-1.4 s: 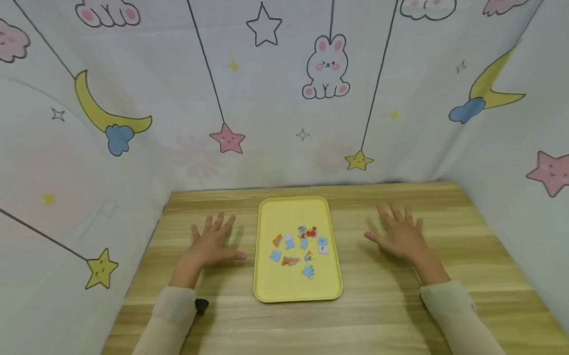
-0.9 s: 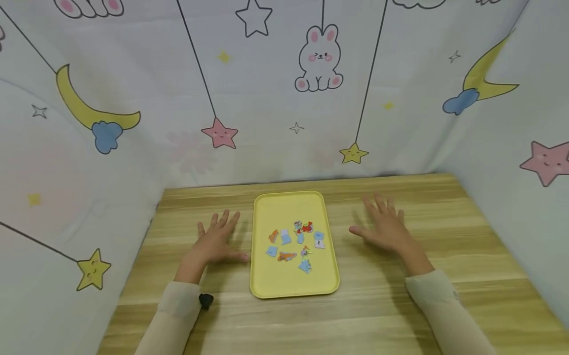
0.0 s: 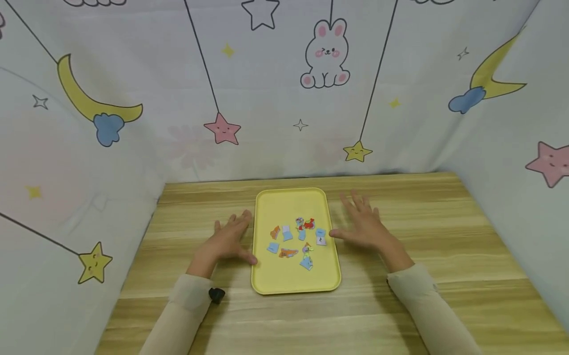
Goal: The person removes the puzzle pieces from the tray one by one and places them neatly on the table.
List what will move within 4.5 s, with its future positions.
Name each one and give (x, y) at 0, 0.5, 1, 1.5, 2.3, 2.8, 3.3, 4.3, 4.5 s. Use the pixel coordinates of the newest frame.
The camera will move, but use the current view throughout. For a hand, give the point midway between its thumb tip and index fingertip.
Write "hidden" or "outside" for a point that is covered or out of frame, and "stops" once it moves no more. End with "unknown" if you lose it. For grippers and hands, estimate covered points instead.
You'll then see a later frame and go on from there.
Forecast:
light blue and white puzzle piece: (321, 238) (321, 238) (321, 238) (321, 238) (321, 238) (321, 237) (322, 237) (324, 231) (328, 227)
right hand: (330, 212) (323, 216) (313, 221) (312, 228) (312, 236) (312, 238) (313, 237) (315, 229) (319, 226)

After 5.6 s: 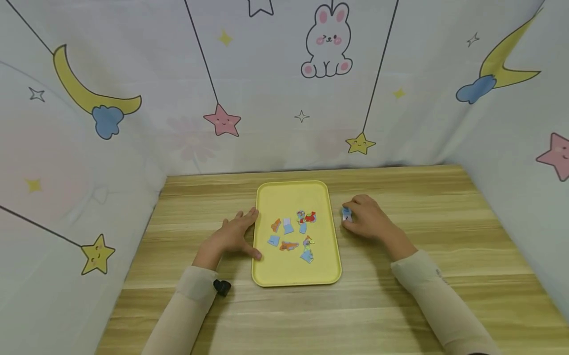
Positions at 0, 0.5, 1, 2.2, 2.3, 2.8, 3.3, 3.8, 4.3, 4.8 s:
light blue and white puzzle piece: (347, 214) (353, 212) (359, 211) stops
right hand: (337, 214) (342, 212) (348, 210) (341, 208) (339, 207) (330, 206) (323, 207) (315, 208) (309, 210) (304, 212)

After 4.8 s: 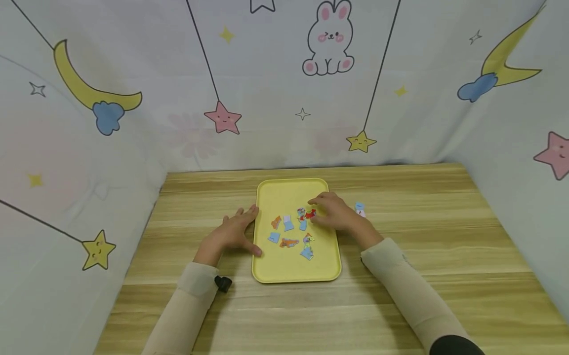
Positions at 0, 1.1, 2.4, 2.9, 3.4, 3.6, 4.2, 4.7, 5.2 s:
red puzzle piece: (310, 215) (310, 215) (315, 213) (317, 209) (318, 210) (318, 210) (322, 211) (326, 211) (333, 211)
right hand: (305, 210) (305, 214) (309, 212) (311, 210) (311, 210) (312, 210) (315, 211) (320, 211) (327, 211)

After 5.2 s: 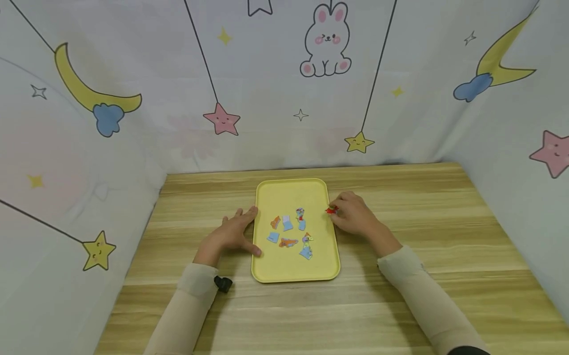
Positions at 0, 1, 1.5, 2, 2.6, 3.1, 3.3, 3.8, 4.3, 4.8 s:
red puzzle piece: (332, 210) (348, 210) (359, 209) (365, 209) (372, 208) stops
right hand: (326, 211) (342, 210) (352, 209) (359, 209) (366, 207) (367, 207) (366, 207) (359, 206) (350, 205) (338, 204)

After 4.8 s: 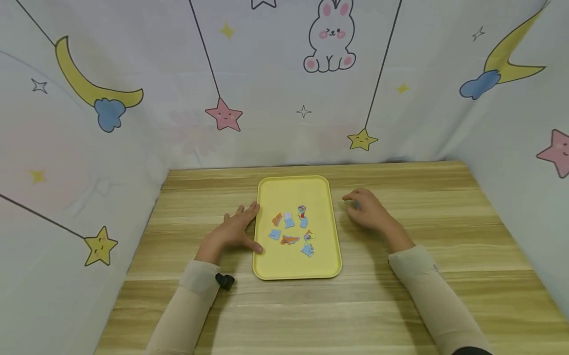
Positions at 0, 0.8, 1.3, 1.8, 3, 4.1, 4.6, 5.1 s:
right hand: (340, 202) (325, 205) (315, 206) (303, 209) (295, 218) stops

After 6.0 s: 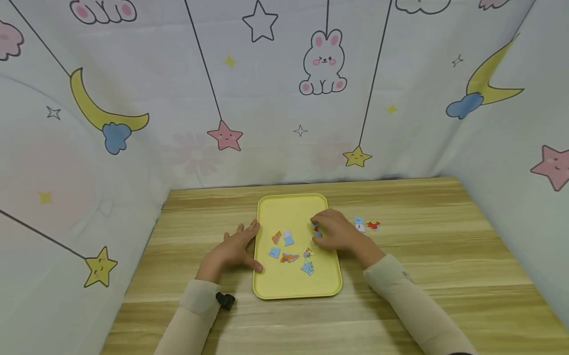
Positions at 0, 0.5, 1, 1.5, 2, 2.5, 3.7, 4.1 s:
long gray, red and blue puzzle piece: (317, 229) (329, 225) (338, 224) (353, 223) (363, 222) (375, 222) (388, 225) (388, 225)
right hand: (307, 228) (318, 223) (327, 223) (341, 220) (351, 220) (361, 221) (377, 223) (373, 221)

